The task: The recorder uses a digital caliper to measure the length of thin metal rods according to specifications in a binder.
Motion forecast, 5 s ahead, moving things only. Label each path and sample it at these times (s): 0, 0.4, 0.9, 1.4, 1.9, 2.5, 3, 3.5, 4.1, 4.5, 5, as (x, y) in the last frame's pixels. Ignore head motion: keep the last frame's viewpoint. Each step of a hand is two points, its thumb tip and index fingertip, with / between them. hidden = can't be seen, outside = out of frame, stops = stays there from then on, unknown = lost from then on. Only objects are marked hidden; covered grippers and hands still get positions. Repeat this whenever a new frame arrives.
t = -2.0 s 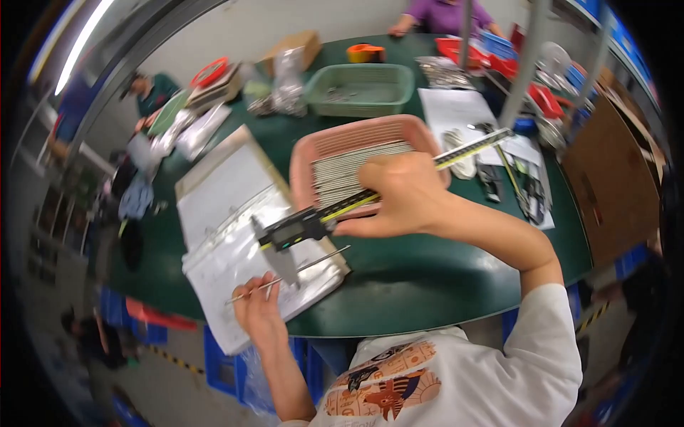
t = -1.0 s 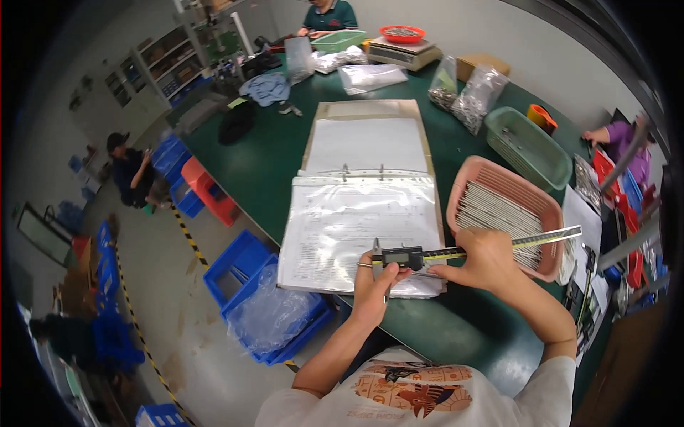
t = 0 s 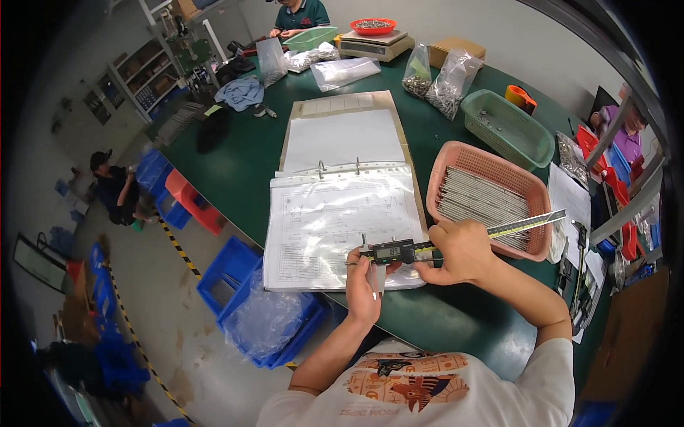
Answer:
digital caliper: (393, 252) (401, 241) (436, 240) (489, 264) (478, 269) (467, 280) (460, 277) (472, 275) (470, 280) (475, 280) (475, 282)
thin metal rod: (385, 263) (388, 255) (400, 260) (371, 276) (369, 275) (376, 275) stops
left hand: (363, 257)/(370, 242) (362, 245)/(383, 238) (371, 241)/(384, 257) (319, 248)/(332, 262) (329, 254)/(330, 241) (330, 252)/(323, 241) (328, 259)/(321, 251) (329, 258)/(320, 248) (324, 258)/(317, 249) stops
right hand: (416, 267)/(445, 245) (417, 254)/(449, 238) (453, 254)/(452, 223) (502, 282)/(514, 261) (485, 294)/(496, 276) (485, 302)/(481, 261) (469, 295)/(471, 265) (480, 290)/(477, 259) (482, 300)/(475, 271) (489, 299)/(482, 269) (489, 301)/(484, 267)

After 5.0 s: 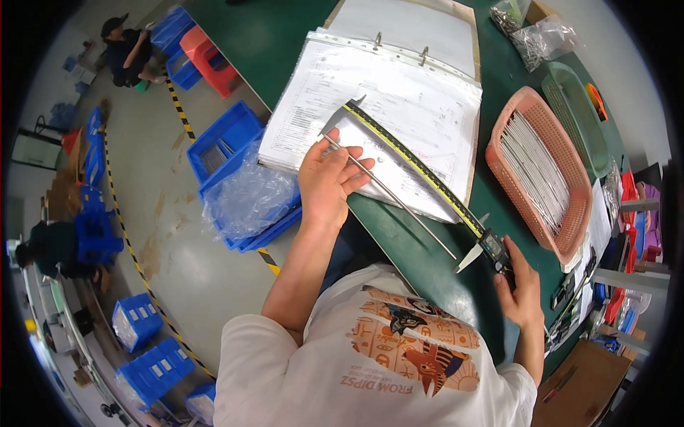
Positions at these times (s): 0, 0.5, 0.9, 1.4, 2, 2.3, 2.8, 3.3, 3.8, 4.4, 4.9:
digital caliper: (493, 248) (479, 243) (474, 243) (470, 242) (466, 237) (479, 245) (476, 243) (474, 243) (465, 239) (462, 228) (459, 219)
thin metal rod: (391, 194) (374, 201) (370, 203) (362, 204) (351, 206) (375, 206) (366, 206) (365, 206) (350, 206) (347, 205) (311, 155)
left hand: (340, 148)/(335, 135) (324, 147)/(318, 131) (320, 148)/(314, 132) (313, 148)/(306, 130) (304, 154)/(295, 134) (321, 157)/(315, 137) (310, 152)/(303, 128) (313, 152)/(304, 129) (296, 154)/(294, 131) (293, 156)/(295, 131) (261, 129)/(258, 110)
right hand: (497, 276)/(509, 237) (479, 274)/(500, 248) (473, 273)/(495, 263) (469, 269)/(495, 264) (478, 269)/(493, 256) (485, 274)/(497, 260) (480, 271)/(497, 257) (477, 273)/(496, 262) (470, 271)/(494, 263) unknown

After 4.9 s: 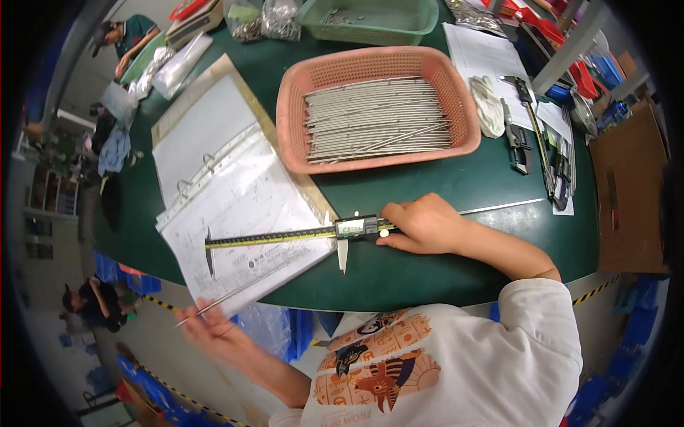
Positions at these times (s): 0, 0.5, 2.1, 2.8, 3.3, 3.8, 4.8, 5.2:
digital caliper: (353, 226) (345, 231) (384, 199) (386, 204) (388, 207) (380, 217) (364, 229) (358, 229)
thin metal rod: (227, 297) (405, 128) hidden hidden hidden hidden hidden hidden
thin metal rod: hidden hidden (285, 254) (289, 256) (292, 263) (290, 274) (284, 285) (278, 285)
left hand: (186, 317)/(178, 305) (417, 131)/(433, 120) (232, 272)/(220, 262) (232, 275)/(219, 263) (231, 281)/(218, 266) (223, 288)/(210, 273) (221, 295)/(208, 280) (217, 292)/(203, 278)
right hand: (383, 242)/(397, 220) (370, 245)/(382, 222) (408, 218)/(408, 197) (411, 223)/(411, 202) (412, 224)/(412, 204) (405, 235)/(408, 210) (398, 254)/(400, 218) (390, 245)/(396, 219)

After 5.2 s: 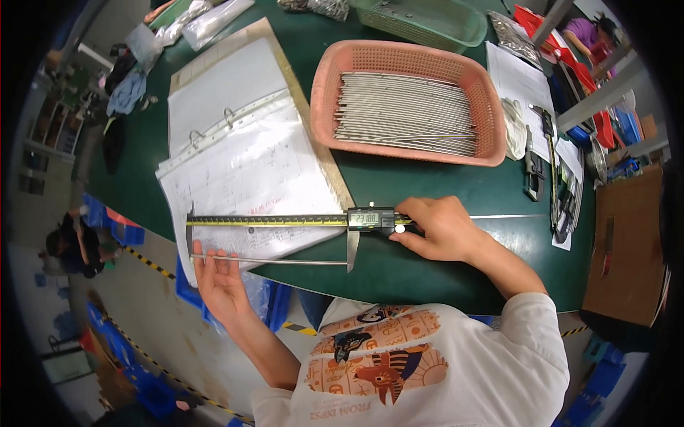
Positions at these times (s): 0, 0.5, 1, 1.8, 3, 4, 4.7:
digital caliper: (367, 219) (360, 208) (352, 211) (389, 187) (389, 196) (392, 179) (390, 191)
thin metal rod: (269, 262) (323, 109) (409, 125) hidden hidden hidden hidden
thin metal rod: hidden hidden hidden (188, 220) (273, 235) (269, 253) (268, 251)
left hand: (207, 257)/(194, 241) (321, 93)/(312, 45) (421, 100)/(428, 98) (198, 211)/(169, 202) (252, 235)/(217, 229) (273, 266)/(286, 248) (268, 259)/(269, 253)
right hand: (396, 241)/(405, 216) (381, 226)/(394, 210) (371, 229)/(386, 214) (405, 208)/(412, 188) (410, 220)/(417, 200) (411, 203)/(417, 184) (409, 215)/(417, 192)

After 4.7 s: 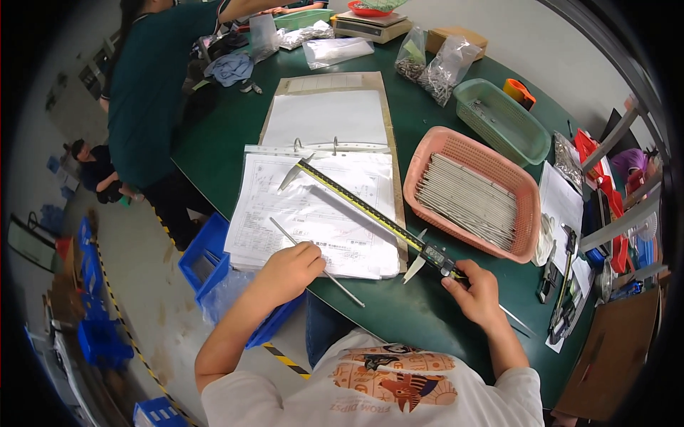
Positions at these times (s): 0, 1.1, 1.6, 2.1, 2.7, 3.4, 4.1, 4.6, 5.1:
digital caliper: (436, 257) (433, 263) (430, 263) (427, 264) (419, 268) (417, 265) stops
thin metal rod: (316, 265) (337, 246) (336, 248) (335, 249) (334, 254) (335, 250) (436, 227) (458, 209) hidden
left hand: (312, 271)/(317, 267) (349, 267)/(350, 260) (348, 268)/(353, 258) (344, 264)/(350, 256) (334, 266)/(345, 257) (324, 254)/(334, 245) (412, 226)/(420, 219) (468, 215)/(467, 212) (470, 184)/(470, 180)

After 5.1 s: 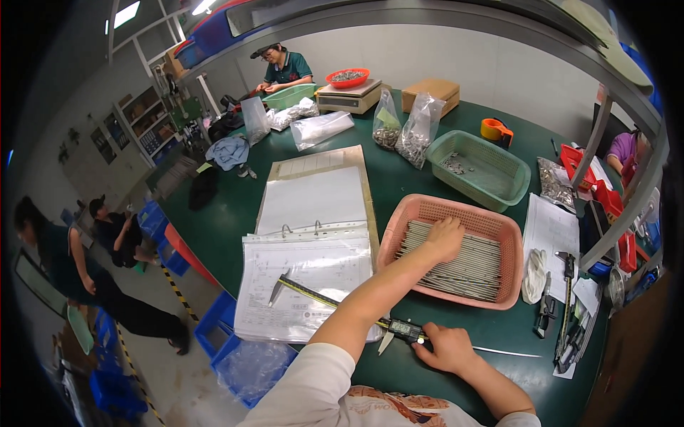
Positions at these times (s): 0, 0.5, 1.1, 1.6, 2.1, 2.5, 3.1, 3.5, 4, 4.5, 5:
digital caliper: (403, 329) (403, 331) (402, 327) (392, 327) (417, 321) (420, 320) (420, 324) (414, 326) (411, 328) (405, 329) (403, 330)
thin metal rod: hidden hidden (451, 247) (332, 331) stops
left hand: (455, 239)/(456, 235) (455, 244)/(454, 235) (451, 249)/(455, 247) (321, 327)/(329, 324) (325, 339)/(329, 330) (329, 334)/(332, 324) (330, 335)/(333, 327) (318, 330)/(329, 323) stops
right hand: (415, 346)/(429, 336) (415, 348)/(430, 336) (414, 346)/(428, 334) (406, 346)/(419, 336) (430, 341)/(438, 327) (433, 339)/(440, 325) (435, 343)/(442, 328) (428, 345)/(437, 330) (423, 347)/(438, 333) (416, 355)/(434, 335) (417, 354)/(432, 336)

